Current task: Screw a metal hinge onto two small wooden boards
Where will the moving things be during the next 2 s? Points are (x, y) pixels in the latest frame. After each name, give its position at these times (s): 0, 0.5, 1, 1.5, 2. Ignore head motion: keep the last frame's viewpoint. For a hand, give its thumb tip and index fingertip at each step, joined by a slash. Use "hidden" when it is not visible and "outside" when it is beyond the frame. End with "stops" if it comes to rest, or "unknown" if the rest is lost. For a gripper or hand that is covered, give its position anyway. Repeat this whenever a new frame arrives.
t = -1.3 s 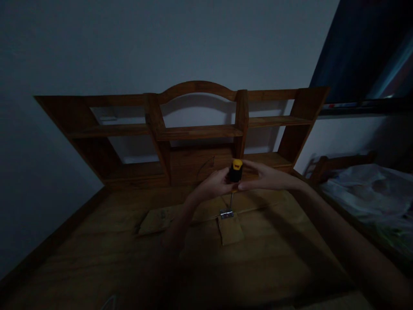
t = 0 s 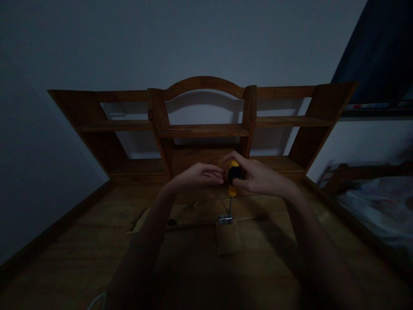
left hand: (221, 185)/(225, 175) (218, 169)/(214, 167) (220, 164)/(220, 162) (222, 162)/(221, 157) (219, 161)/(219, 156)
right hand: (232, 180)/(224, 165) (226, 177)/(224, 166) (229, 175)/(221, 163) (228, 175)/(216, 158) (229, 174)/(216, 158)

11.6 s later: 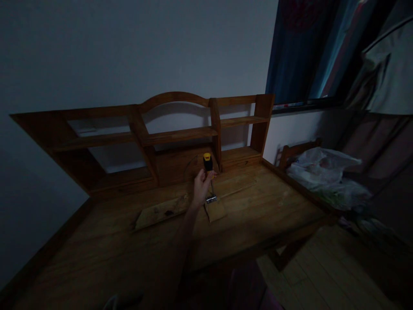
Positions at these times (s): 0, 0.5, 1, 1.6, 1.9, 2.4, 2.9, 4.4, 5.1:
left hand: (214, 172)/(213, 170) (213, 172)/(213, 170) (217, 179)/(215, 175) (214, 189)/(214, 184) (215, 192)/(214, 187) stops

